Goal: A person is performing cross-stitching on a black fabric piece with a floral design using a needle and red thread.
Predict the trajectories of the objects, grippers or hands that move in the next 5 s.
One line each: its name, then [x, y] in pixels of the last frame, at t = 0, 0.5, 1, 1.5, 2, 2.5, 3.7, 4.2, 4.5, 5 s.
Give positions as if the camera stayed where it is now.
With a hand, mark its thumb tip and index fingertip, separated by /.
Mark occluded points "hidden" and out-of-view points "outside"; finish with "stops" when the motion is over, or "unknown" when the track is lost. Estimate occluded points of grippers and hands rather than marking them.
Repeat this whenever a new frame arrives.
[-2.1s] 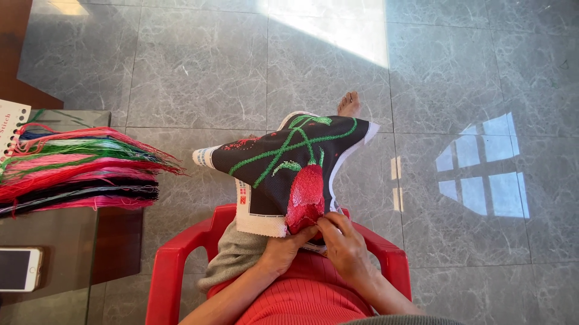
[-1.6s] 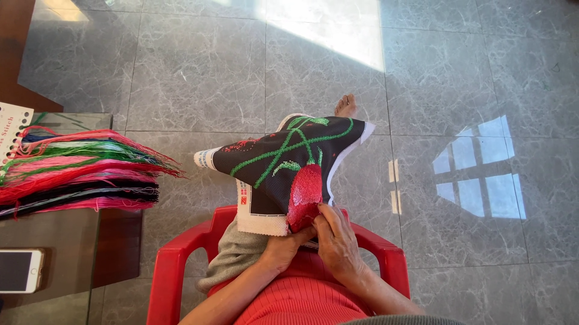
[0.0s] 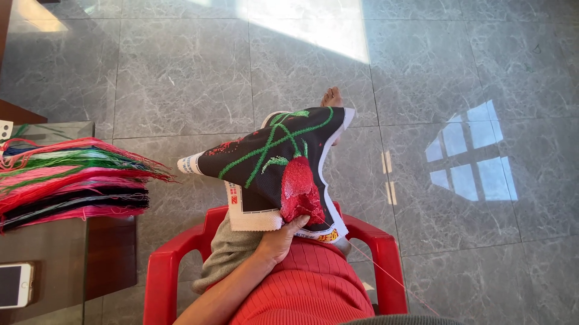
needle with red thread: hidden [382, 264] [317, 215] [337, 214] [316, 217] stops

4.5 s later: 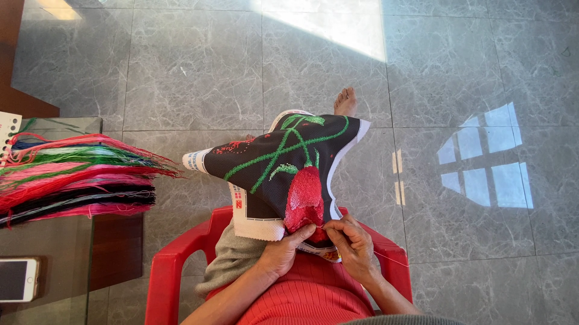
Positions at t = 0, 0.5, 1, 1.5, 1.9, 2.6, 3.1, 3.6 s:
left hand: [314, 227]/[313, 214] [313, 227]/[312, 215] [313, 227]/[311, 214] [313, 228]/[312, 215] [313, 228]/[311, 214] [313, 226]/[313, 214] [311, 233]/[309, 230] [315, 235]/[314, 222]
right hand: [331, 231]/[323, 228] [329, 231]/[322, 228] [328, 230]/[321, 227] [326, 231]/[322, 230] [327, 231]/[321, 229] [320, 228]/[321, 227] [316, 231]/[315, 225] [334, 234]/[332, 229]

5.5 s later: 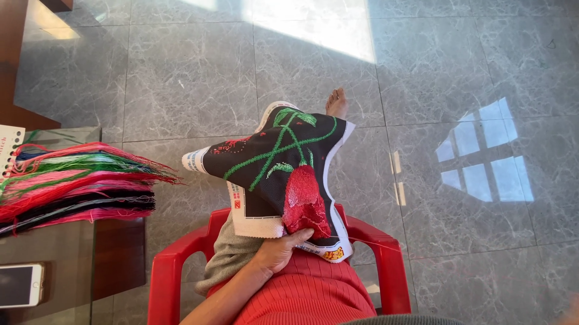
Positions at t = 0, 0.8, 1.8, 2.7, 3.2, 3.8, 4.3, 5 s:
needle with red thread: [380, 246] [330, 219] [335, 222] [314, 224] stops
left hand: [311, 232]/[312, 218] [306, 225]/[306, 213] stops
right hand: [535, 257]/[551, 242] [334, 230]/[333, 225] [342, 227]/[335, 226] [321, 232]/[317, 223] [322, 230]/[315, 223] [321, 228]/[316, 225] stops

